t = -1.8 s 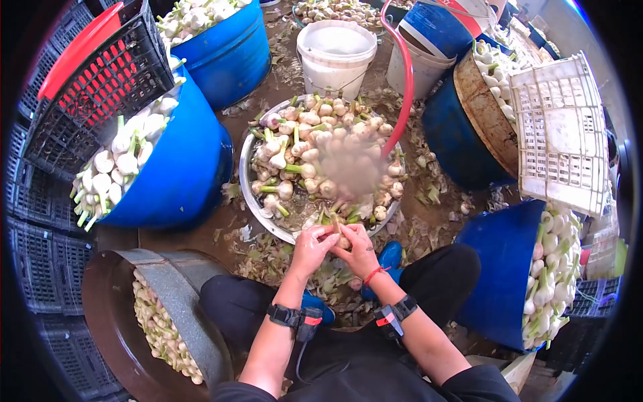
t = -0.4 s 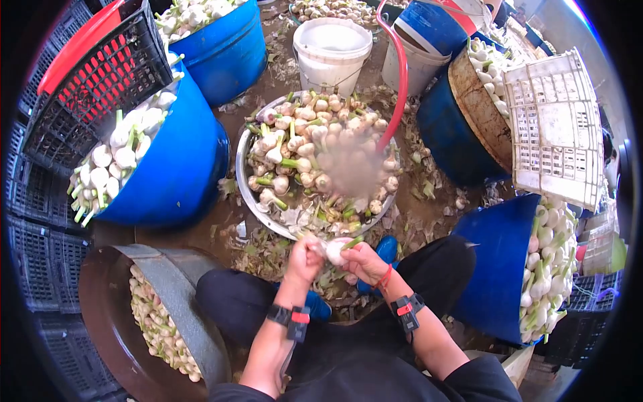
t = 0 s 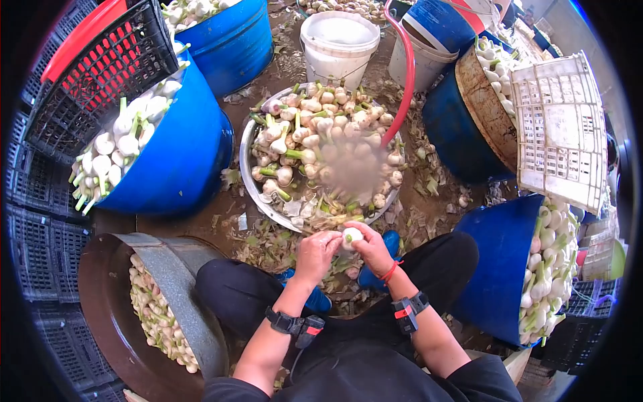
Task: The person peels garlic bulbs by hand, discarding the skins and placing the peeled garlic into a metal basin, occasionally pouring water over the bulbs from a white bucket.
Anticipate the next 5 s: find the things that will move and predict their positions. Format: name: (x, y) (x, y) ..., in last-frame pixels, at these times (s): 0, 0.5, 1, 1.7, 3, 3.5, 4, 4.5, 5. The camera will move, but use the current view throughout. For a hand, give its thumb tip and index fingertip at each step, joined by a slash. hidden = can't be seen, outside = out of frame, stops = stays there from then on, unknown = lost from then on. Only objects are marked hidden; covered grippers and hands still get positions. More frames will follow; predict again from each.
garlic bulb with green stem: (352, 238) (360, 231) (187, 286) hidden hidden hidden hidden hidden hidden
garlic bulb with green stem: (271, 187) (271, 187) (271, 187) (327, 220) (343, 234) (355, 228) (344, 232) (234, 251) hidden
garlic bulb with green stem: (283, 175) (283, 175) (283, 175) (283, 175) (283, 175) (283, 175) (283, 175) (283, 175) (292, 186)
left hand: (339, 238)/(338, 233) (346, 266)/(346, 266) (302, 214)/(303, 206) (319, 214)/(319, 206) (331, 234)/(332, 228) (345, 242)/(342, 229) (332, 233)/(332, 232) (319, 229)/(316, 218) (293, 204)/(289, 204)
right hand: (351, 246)/(346, 226) (370, 215)/(358, 217) (211, 273)/(196, 252) (329, 234)/(330, 208) (344, 231)/(344, 218) (365, 214)/(354, 216) (350, 239)/(344, 232) (250, 240)/(233, 230) (343, 216)/(348, 203)

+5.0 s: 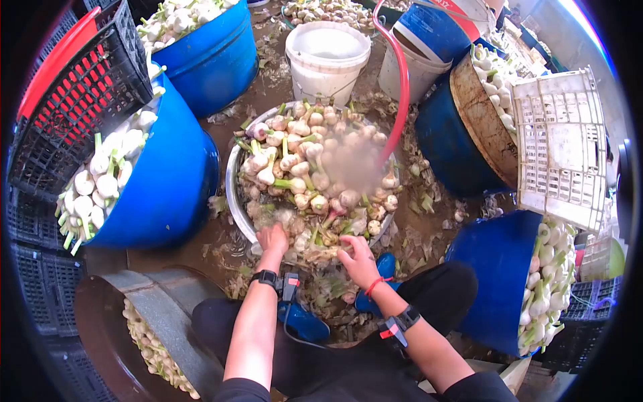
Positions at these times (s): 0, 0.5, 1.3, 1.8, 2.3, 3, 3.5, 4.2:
white plastic bucket: (327, 61) (327, 61) (327, 61) (327, 61) (327, 61) (326, 61) (379, 21) (486, 213)
garlic bulb with green stem: (282, 219) (326, 271) (333, 276) (351, 264) (361, 127) (345, 61) (331, 13) (453, 248)
left hand: (284, 236)/(280, 235) (317, 257)/(316, 251) (309, 263)/(312, 255) (334, 297)/(337, 287) (302, 240)/(298, 231) (320, 242)/(314, 239) (306, 241)/(294, 223) (325, 257)/(317, 241)
right hand: (339, 254)/(342, 239) (321, 280)/(325, 251) (329, 282)/(329, 257) (364, 243)/(348, 242) (373, 114)/(368, 117) (337, 74)/(342, 78) (449, 67)/(433, 57) (520, 264)/(518, 248)

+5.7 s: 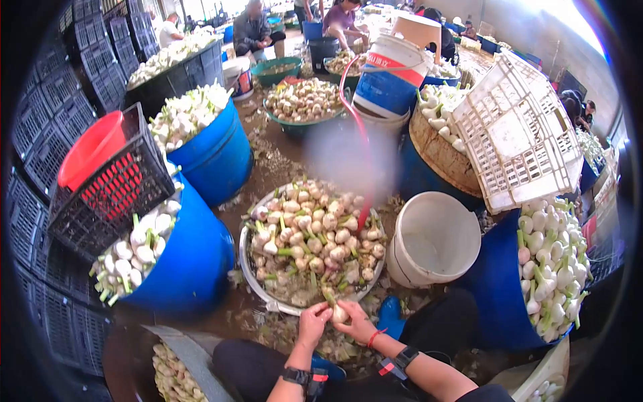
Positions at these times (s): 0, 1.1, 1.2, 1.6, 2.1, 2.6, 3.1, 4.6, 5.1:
garlic bulb with green stem: (338, 313) (348, 319) (352, 316) (352, 316) (347, 318) (349, 320) (357, 306) (408, 242) (408, 242)
garlic bulb with green stem: hidden hidden hidden hidden hidden hidden hidden (331, 296) (339, 314)
left hand: (331, 311)/(330, 303) (333, 309)/(333, 309) (334, 312)/(332, 313) (341, 313)/(340, 305) (337, 313)/(333, 315) (327, 311)/(321, 313) (361, 318)/(353, 306) (330, 291)/(321, 295) (337, 307)/(329, 307)
right hand: (335, 325)/(340, 302) (342, 321)/(341, 310) (345, 316)/(344, 307) (352, 306)/(350, 303) (350, 315)/(346, 310) (347, 326)/(345, 307) (364, 294)/(352, 295) (340, 312)/(347, 296) (333, 324)/(339, 306)

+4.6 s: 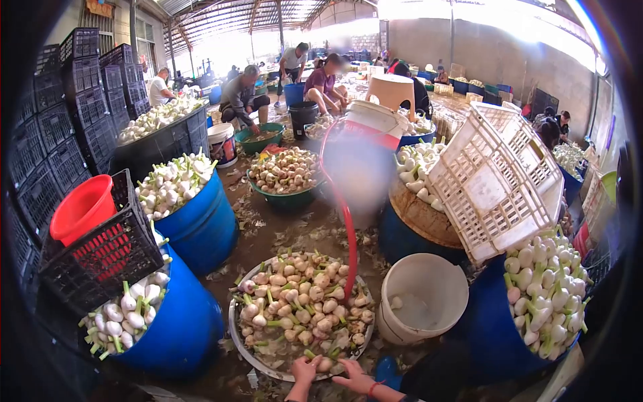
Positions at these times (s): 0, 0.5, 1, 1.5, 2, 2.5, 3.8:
garlic bulb with green stem: (323, 363) (332, 379) (336, 380) (340, 382) (351, 369) (337, 376) (342, 366)
left hand: (321, 358)/(313, 362) (330, 373)/(322, 373) (328, 372)/(325, 375) (326, 381)/(324, 379) (346, 398)/(346, 394) (332, 374)/(331, 374) (348, 381)/(345, 370)
right hand: (333, 377)/(338, 362) (327, 388)/(331, 371) (333, 386)/(335, 372) (337, 380)/(334, 375) (356, 357)/(342, 359) (331, 384)/(335, 363) (351, 359)/(343, 356)

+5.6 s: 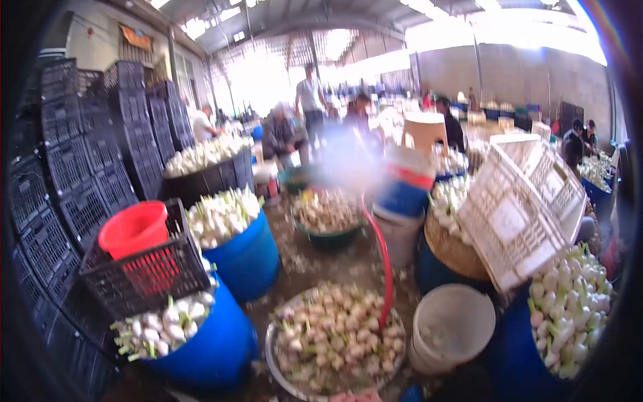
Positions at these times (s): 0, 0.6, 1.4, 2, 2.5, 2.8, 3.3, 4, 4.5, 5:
small garlic bulb: hidden (359, 399) (363, 394) (371, 392) (355, 385) hidden hidden hidden hidden hidden
garlic bulb with green stem: hidden hidden hidden hidden hidden hidden (349, 388) (356, 396) (358, 401) (376, 383)
left hand: (354, 397)/(354, 398) (352, 395)/(348, 396) (352, 395)/(346, 397) outside outside (323, 386)/(323, 381) (342, 385)/(339, 381) (347, 392)/(347, 391) (344, 389)/(340, 392) outside/(359, 400)
right hand: outside/(353, 394) (358, 400)/(358, 392) (362, 397)/(361, 391) (377, 381)/(363, 385) (352, 382)/(345, 385) (231, 400)/(228, 387) (344, 398)/(349, 380) (366, 386)/(351, 394) (358, 400)/(355, 390) (384, 373)/(372, 375)

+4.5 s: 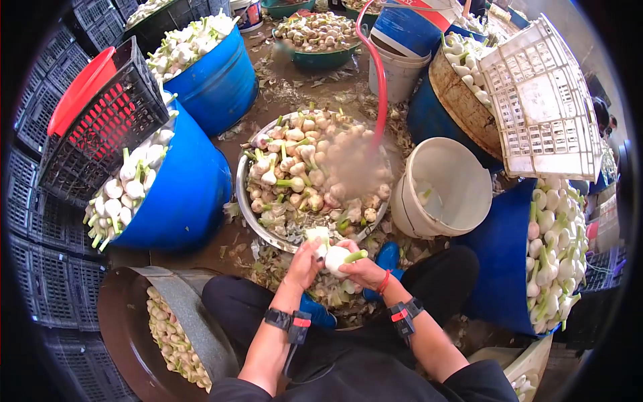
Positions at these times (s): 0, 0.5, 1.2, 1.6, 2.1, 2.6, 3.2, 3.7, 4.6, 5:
garlic bulb with green stem: (338, 259) (359, 238) (350, 239) (350, 241) (375, 226) (425, 185) stops
garlic bulb with green stem: hidden hidden hidden hidden hidden hidden (335, 246) (335, 246) (351, 246) (344, 240)
left hand: (323, 242)/(318, 247) (341, 265)/(339, 258) (339, 246)/(339, 243) (328, 248)/(327, 252) (331, 240)/(332, 231) (301, 228)/(300, 222) (327, 243)/(329, 239) (323, 243)/(323, 239) (337, 264)/(329, 262) (333, 268)/(331, 266)
right hand: (339, 262)/(336, 246) (370, 227)/(356, 226) (352, 240)/(357, 248) (363, 236)/(357, 246) (388, 219)/(386, 230) (373, 219)/(377, 213) (332, 258)/(333, 238) (343, 244)/(336, 236) (359, 236)/(347, 234) (348, 233)/(343, 236)

